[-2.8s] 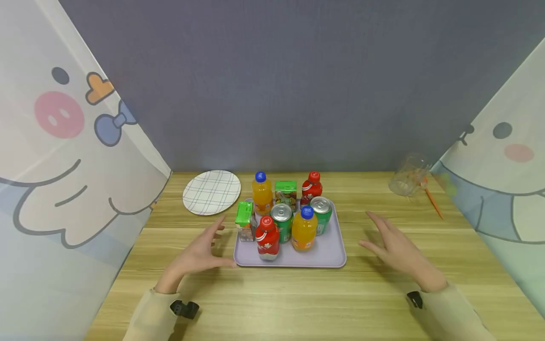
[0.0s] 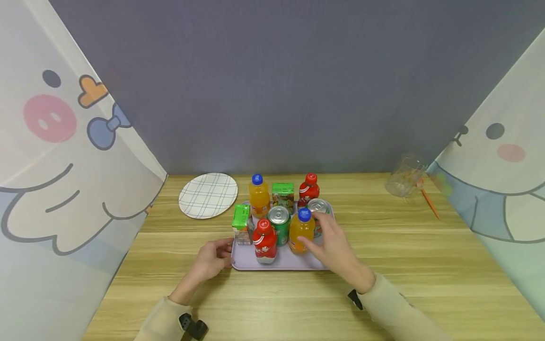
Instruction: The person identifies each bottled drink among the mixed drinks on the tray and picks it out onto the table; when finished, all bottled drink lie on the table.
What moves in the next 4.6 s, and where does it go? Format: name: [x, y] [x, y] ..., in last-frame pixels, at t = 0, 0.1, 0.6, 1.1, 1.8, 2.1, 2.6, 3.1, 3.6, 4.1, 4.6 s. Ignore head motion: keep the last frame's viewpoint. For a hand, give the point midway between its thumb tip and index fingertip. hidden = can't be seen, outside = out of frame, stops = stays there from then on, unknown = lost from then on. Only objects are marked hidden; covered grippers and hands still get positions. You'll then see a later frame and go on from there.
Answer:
orange soda bottle with blue cap: [302, 231] [302, 231] [303, 232] [306, 232] [327, 230] [341, 227] [359, 212] [353, 204] [354, 199] stops
right hand: [305, 230] [304, 230] [303, 230] [307, 230] [333, 228] [349, 225] [368, 208] [363, 198] [362, 194] [366, 192] [365, 186]

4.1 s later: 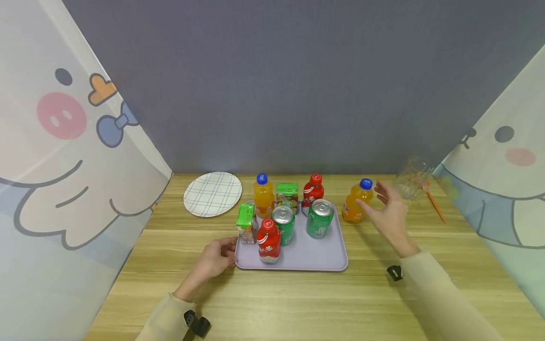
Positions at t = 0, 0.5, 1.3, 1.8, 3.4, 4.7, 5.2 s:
red and white drink bottle: [269, 242] [269, 242] [269, 242] [269, 242] [268, 241] [278, 240] [301, 233]
right hand: [371, 193] [370, 187] [331, 203] [296, 222] [263, 241] [275, 240] [302, 231]

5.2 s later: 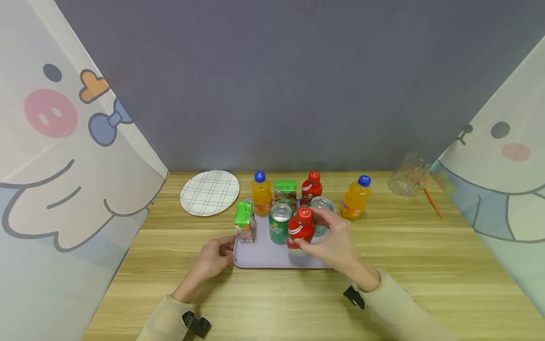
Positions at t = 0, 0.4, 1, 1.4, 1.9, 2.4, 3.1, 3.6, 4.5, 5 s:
red and white drink bottle: [301, 231] [323, 227] [362, 217] [372, 216] [365, 217] stops
right hand: [301, 229] [328, 226] [370, 215] [382, 213] [375, 215] [375, 213] [372, 214] [372, 210] [346, 190] [327, 191]

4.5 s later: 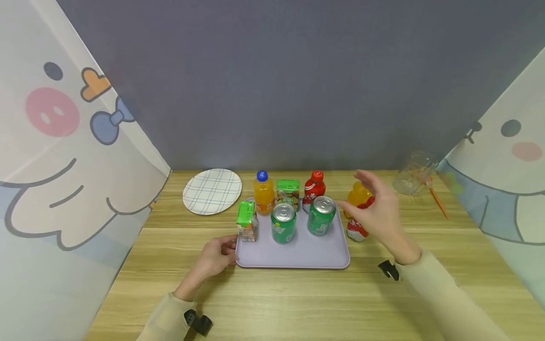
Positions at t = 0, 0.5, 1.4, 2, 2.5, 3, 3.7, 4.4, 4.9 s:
red and white drink bottle: [314, 189] [314, 189] [314, 189] [314, 189] [314, 189] [314, 189] [319, 180] [338, 169] [355, 177]
right hand: [350, 190] [330, 191] [316, 183] [316, 183] [315, 184] [315, 184] [321, 173] [340, 162] [359, 168]

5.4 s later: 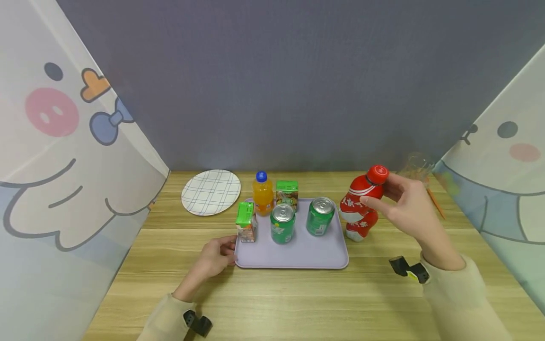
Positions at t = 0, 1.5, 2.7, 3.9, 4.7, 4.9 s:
red and white drink bottle: [362, 196] [397, 230] [395, 221] stops
right hand: [369, 191] [404, 228] [421, 204] [308, 185] [272, 181] [268, 181]

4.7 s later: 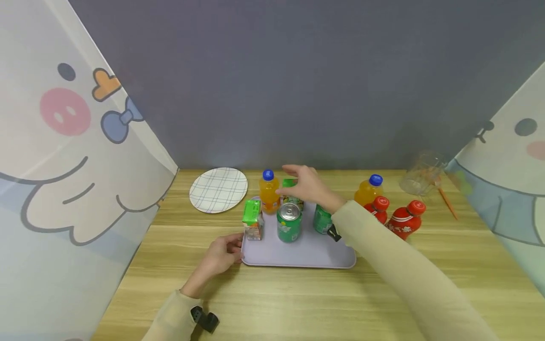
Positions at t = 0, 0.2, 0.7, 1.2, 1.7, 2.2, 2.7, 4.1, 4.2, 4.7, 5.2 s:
orange soda bottle with blue cap: [269, 191] [269, 191] [269, 191] [270, 191] [269, 192] [270, 178] [285, 169] [426, 162] [424, 166] [410, 183] [404, 191]
right hand: [278, 180] [274, 180] [267, 183] [266, 184] [265, 183] [266, 171] [284, 159] [444, 148] [442, 153] [427, 174] [414, 186]

